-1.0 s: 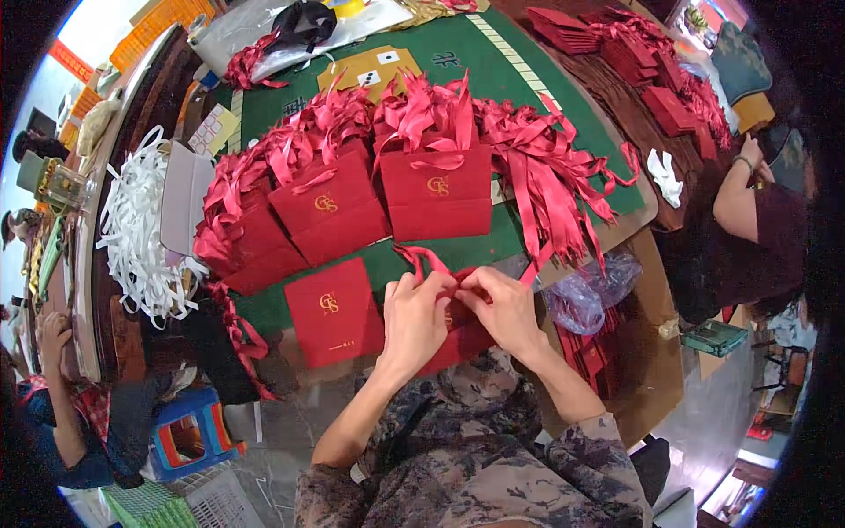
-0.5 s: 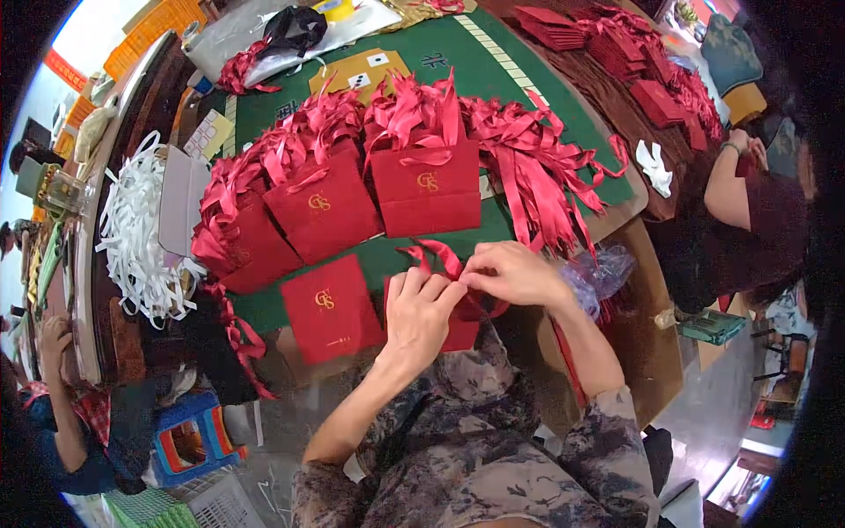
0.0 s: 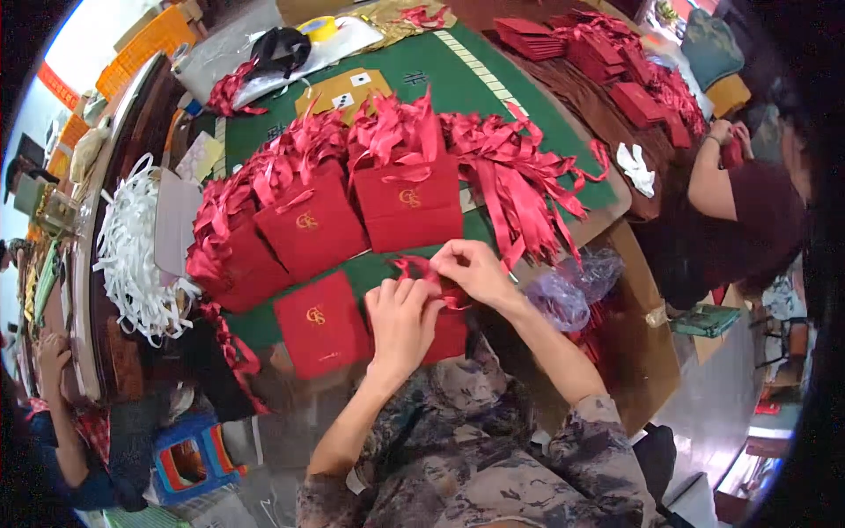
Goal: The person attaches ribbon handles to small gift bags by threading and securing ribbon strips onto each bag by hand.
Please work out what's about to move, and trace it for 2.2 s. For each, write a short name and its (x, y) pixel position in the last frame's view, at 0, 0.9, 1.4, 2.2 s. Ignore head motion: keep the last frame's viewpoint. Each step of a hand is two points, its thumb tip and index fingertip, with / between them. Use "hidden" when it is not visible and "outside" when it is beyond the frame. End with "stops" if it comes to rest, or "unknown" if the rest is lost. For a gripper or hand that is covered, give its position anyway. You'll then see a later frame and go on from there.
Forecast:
red gift bag with gold logo: (428, 323) (402, 310) stops
red satin ribbon strip: (449, 293) (473, 326) (464, 299) (451, 288)
left hand: (441, 303)/(434, 295) (450, 309)/(463, 289) (416, 307)/(425, 302) (434, 330)/(445, 320)
right hand: (436, 262)/(438, 264) (485, 341)/(493, 330) (495, 312)/(502, 304) (456, 280)/(453, 273)

